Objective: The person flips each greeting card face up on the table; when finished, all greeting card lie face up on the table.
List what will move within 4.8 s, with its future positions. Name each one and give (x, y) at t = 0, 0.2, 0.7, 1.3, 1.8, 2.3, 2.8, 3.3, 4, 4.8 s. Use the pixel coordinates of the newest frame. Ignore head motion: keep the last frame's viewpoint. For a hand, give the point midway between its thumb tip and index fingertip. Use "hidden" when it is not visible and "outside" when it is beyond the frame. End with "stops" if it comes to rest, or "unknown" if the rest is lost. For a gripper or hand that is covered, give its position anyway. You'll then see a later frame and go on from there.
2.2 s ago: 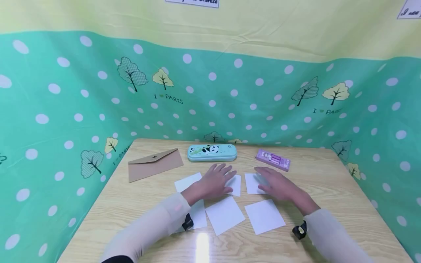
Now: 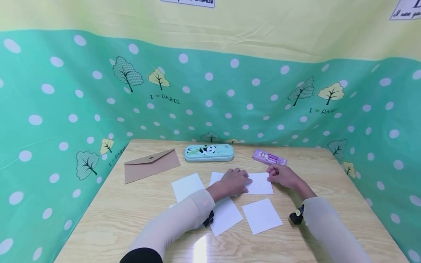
sunflower greeting card: (259, 183) (258, 183) (258, 179) (261, 175) (261, 177) stops
left hand: (249, 188) (246, 184) (243, 178) (248, 173) (251, 180) (251, 183) (252, 183) (253, 185) (250, 218) (249, 219)
right hand: (267, 177) (266, 176) (270, 177) (273, 179) (273, 180) (273, 181) (272, 182) (275, 183) (268, 202) (268, 204)

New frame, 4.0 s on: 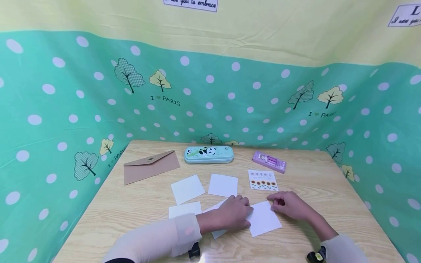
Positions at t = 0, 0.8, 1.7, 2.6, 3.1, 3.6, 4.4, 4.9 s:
sunflower greeting card: (263, 218) (263, 219) (264, 218) (267, 197) (268, 202) stops
left hand: (250, 221) (249, 222) (250, 217) (252, 197) (255, 203) (253, 211) stops
right hand: (268, 204) (268, 207) (270, 206) (282, 202) (279, 203) (278, 205) (278, 207) (278, 200)

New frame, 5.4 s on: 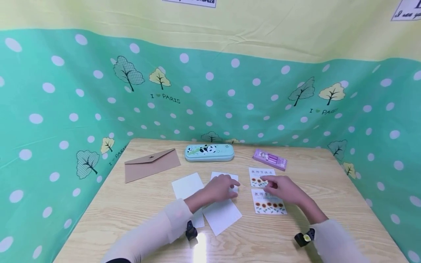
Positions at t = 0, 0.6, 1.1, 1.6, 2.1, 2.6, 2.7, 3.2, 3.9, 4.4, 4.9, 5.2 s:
left hand: (237, 192) (212, 184) (211, 186) (211, 186) (211, 187) (209, 184) (209, 185) (213, 173) (221, 174) (221, 175) (218, 176) (218, 176)
right hand: (262, 184) (240, 179) (238, 180) (237, 180) (237, 179) (237, 174) (237, 173) (240, 172) (241, 178) (239, 179) (238, 182) (237, 183)

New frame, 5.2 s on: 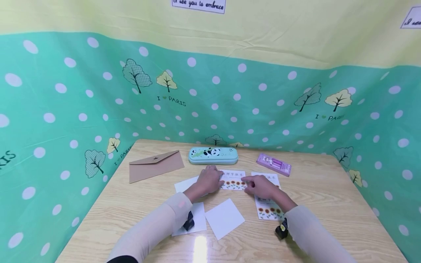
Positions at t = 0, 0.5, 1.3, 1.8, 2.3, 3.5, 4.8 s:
plum blossom greeting card: (224, 218) (224, 218) (224, 218) (225, 219) (225, 219) (226, 220) (235, 198)
left hand: (221, 178) (221, 178) (213, 211) (211, 221) (210, 221) (211, 221) (219, 200)
right hand: (241, 186) (242, 182) (232, 205) (229, 205) (230, 206) (231, 207) (246, 207)

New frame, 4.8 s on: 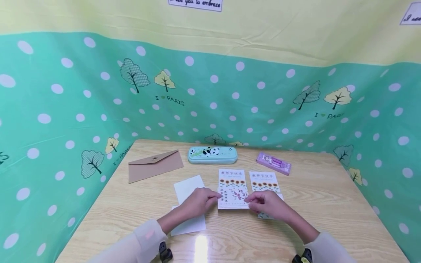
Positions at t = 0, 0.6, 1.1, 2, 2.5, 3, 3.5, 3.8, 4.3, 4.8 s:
plum blossom greeting card: (233, 197) (234, 207) (235, 207) (230, 208) stops
left hand: (218, 200) (221, 205) (222, 207) (217, 201) (198, 189) (178, 193) (178, 196) stops
right hand: (245, 206) (243, 211) (243, 211) (245, 202) (230, 190) (209, 183) (199, 179) stops

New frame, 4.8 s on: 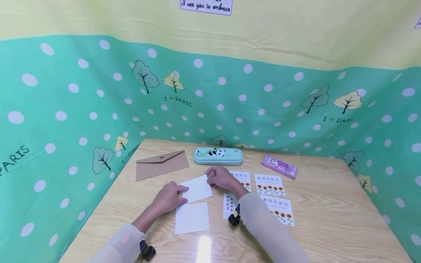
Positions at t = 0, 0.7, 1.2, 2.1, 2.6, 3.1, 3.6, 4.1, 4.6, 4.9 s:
greeting card with red lettering: (197, 188) (198, 182) (202, 181) (207, 178) stops
left hand: (184, 196) (181, 191) (188, 180) (197, 175) (197, 175) (195, 177) (189, 193) (179, 212) (177, 222) (177, 224)
right hand: (203, 180) (208, 176) (212, 181) (211, 183) (212, 183) (212, 185) (208, 197) (206, 211) stops

